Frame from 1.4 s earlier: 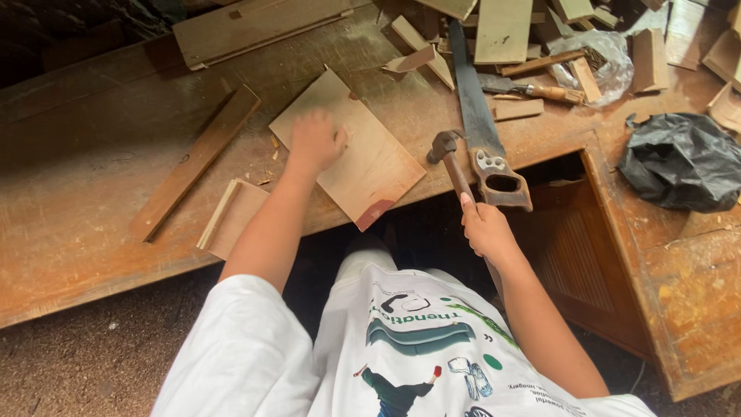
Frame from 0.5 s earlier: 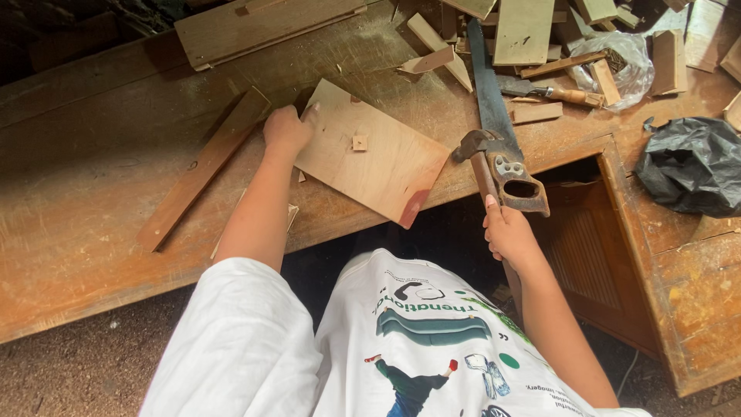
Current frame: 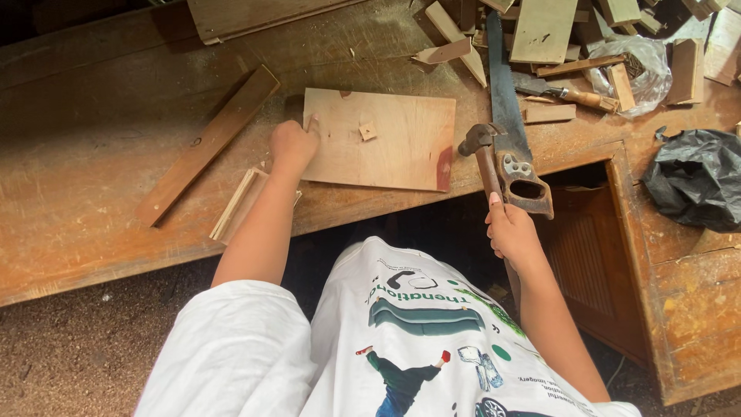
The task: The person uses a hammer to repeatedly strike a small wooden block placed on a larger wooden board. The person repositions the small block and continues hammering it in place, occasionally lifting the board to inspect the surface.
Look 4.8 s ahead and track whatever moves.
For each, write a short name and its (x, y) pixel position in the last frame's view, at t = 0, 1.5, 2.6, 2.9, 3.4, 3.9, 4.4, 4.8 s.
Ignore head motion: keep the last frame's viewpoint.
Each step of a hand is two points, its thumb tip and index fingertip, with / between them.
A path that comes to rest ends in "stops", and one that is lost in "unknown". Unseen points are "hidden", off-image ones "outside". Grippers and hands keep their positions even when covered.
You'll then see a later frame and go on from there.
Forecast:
claw hammer with wooden handle: (491, 183) (415, 105) (363, 80) (366, 69) (430, 115) (477, 163) (518, 189) (523, 187)
rectangular plywood board: (377, 140) (345, 136) (345, 136) (345, 136) (360, 137) (387, 123) (418, 49) (431, 62)
small square wooden block: (367, 132) hidden (356, 138) (356, 138) (353, 127) (432, 114) (481, 126) (492, 127)
left hand: (316, 118)/(302, 139) (383, 137)/(332, 101) (371, 144)/(332, 112) (371, 147)/(334, 117) (362, 142)/(347, 120) (370, 185)/(364, 109) (343, 77)/(347, 63) (363, 58)/(364, 57)
right hand: (494, 196)/(489, 224) (415, 118)/(404, 109) (378, 52)/(372, 47) (385, 58)/(381, 47) (430, 130)/(445, 127) (479, 183)/(480, 191) (514, 208)/(510, 214) (521, 211)/(515, 214)

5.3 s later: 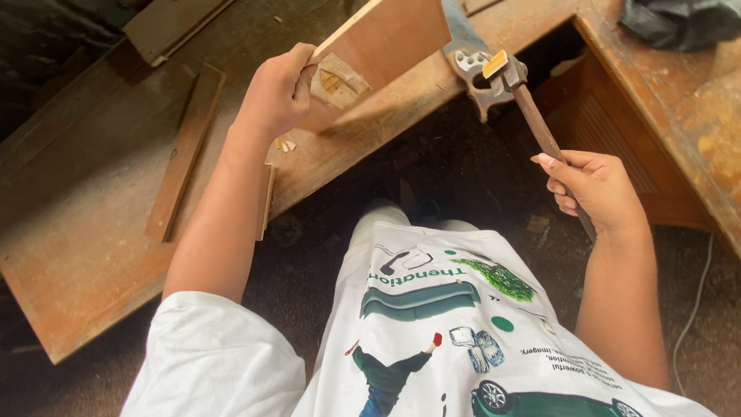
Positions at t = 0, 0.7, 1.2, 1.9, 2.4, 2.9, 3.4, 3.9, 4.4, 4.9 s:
claw hammer with wooden handle: (543, 136) (567, 199) (508, 195) (506, 179) (502, 176) (504, 178) (506, 175) (500, 171) (496, 166) (495, 152)
rectangular plywood board: (370, 53) (419, 126) (424, 135) (414, 139) (412, 140) (417, 139) (422, 140) (422, 140) (420, 140) (415, 137)
small square wooden block: (494, 64) (541, 130) (457, 141) (437, 136) (435, 136) (434, 136) (432, 135) stops
left hand: (313, 68)/(311, 65) (381, 173)/(393, 143) (426, 152)/(428, 105) (430, 150)/(434, 123) (436, 152)/(438, 129) (436, 148)/(435, 133) (434, 147)/(432, 132) (429, 148)/(430, 130) (427, 145)/(424, 131) (424, 145)/(430, 127)
right hand: (544, 162)/(539, 165) (560, 234)/(556, 230) (502, 214)/(505, 222) (488, 184)/(506, 185) (488, 184)/(507, 185) (488, 184)/(508, 185) (486, 180)/(507, 183) (485, 176)/(506, 178) (479, 172)/(503, 172) (486, 159)/(504, 155)

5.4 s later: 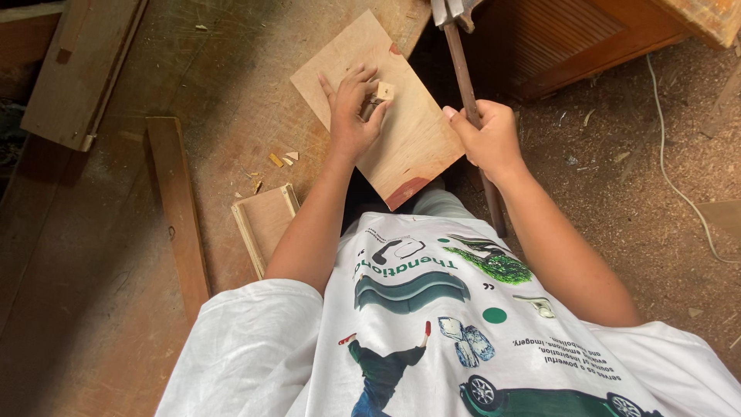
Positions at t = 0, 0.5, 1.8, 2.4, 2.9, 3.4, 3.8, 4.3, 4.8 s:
claw hammer with wooden handle: (469, 98) (414, 96) (406, 103) (406, 102) (409, 100) (454, 117) (457, 126) (435, 144) (430, 144)
right hand: (447, 110)/(459, 128) (400, 106)/(400, 116) (400, 122)/(390, 111) (400, 122)/(391, 106) (400, 114)/(397, 113) (454, 137)/(470, 133) (443, 146)/(452, 159) (424, 154)/(443, 178) (417, 154)/(428, 169)

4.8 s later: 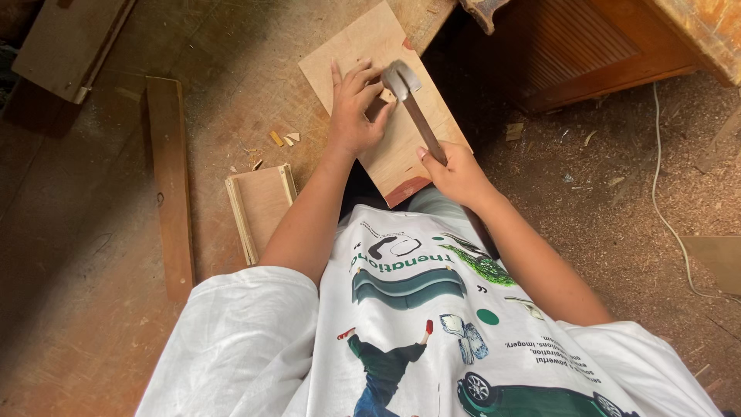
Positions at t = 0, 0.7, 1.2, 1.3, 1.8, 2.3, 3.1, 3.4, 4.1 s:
claw hammer with wooden handle: (430, 139) (442, 126) (440, 141) (439, 136) (430, 135) (430, 142) (426, 140) (426, 143) (438, 135)
left hand: (390, 105)/(385, 87) (394, 110)/(385, 87) (392, 112)/(387, 90) (393, 110)/(387, 87) (394, 113)/(379, 70) (407, 121)/(374, 65) (414, 123)/(378, 59) (413, 123)/(376, 61) (415, 123)/(377, 55)
right hand: (416, 147)/(425, 165) (429, 148)/(430, 153) (434, 152)/(439, 160) (434, 151)/(434, 141) (429, 155)/(423, 146) (431, 160)/(427, 151) (432, 161)/(430, 152) (427, 164)/(428, 151) (436, 160)/(435, 157)

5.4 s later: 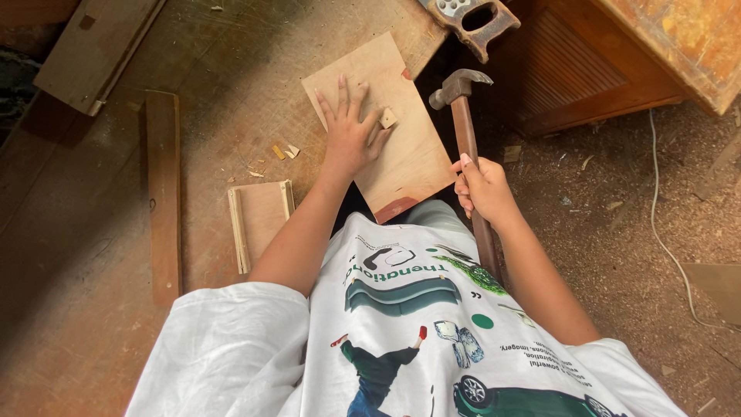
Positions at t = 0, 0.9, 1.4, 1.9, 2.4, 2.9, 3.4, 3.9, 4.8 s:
claw hammer with wooden handle: (467, 145) (478, 162) (478, 164) (474, 167) (500, 127) (487, 109) (436, 93) (401, 88) (400, 74)
rectangular plywood board: (380, 127) (388, 137) (381, 145) (369, 148) (327, 69) (346, 87) (337, 83) stops
small square wooden block: (388, 118) (399, 125) (389, 134) (389, 134) hidden hidden hidden hidden hidden
left hand: (389, 133)/(382, 114) (386, 146)/(389, 126) (391, 155)/(375, 130) (414, 224)/(390, 161) (334, 135)/(332, 129) (310, 136)/(307, 126) (327, 110)/(294, 87) (343, 90)/(310, 64) (325, 100)/(299, 74)
right hand: (464, 158)/(454, 174) (480, 170)/(475, 192) (481, 169)/(482, 191) (477, 169)/(479, 193) (509, 132)/(500, 162) (495, 116)/(487, 146) (438, 100)/(434, 123) (400, 88)/(398, 112) (399, 86)/(403, 109)

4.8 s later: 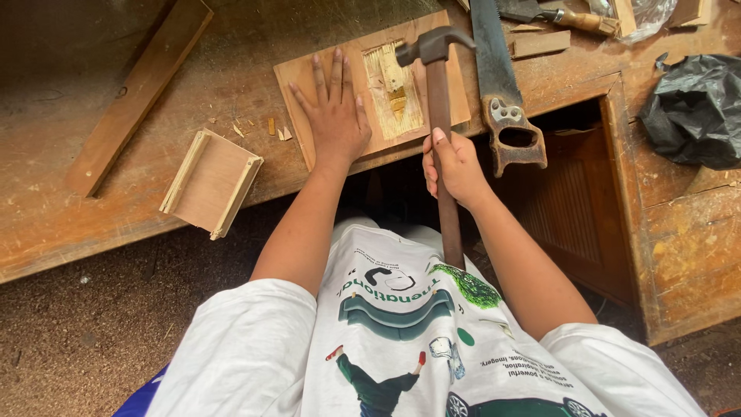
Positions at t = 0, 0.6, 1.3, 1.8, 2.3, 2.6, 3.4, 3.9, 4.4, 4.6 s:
claw hammer with wooden handle: (441, 122) (434, 118) (428, 117) (419, 129) (421, 118) (416, 115) (409, 134) (399, 135) (407, 128) (407, 134)
right hand: (435, 132)/(426, 153) (432, 131)/(424, 152) (425, 133)/(421, 152) (413, 141)/(416, 161) (414, 134)/(415, 152) (411, 139)/(415, 153) (403, 152)/(417, 160) (400, 157)/(413, 162) (404, 147)/(413, 157) (402, 148)/(414, 157)

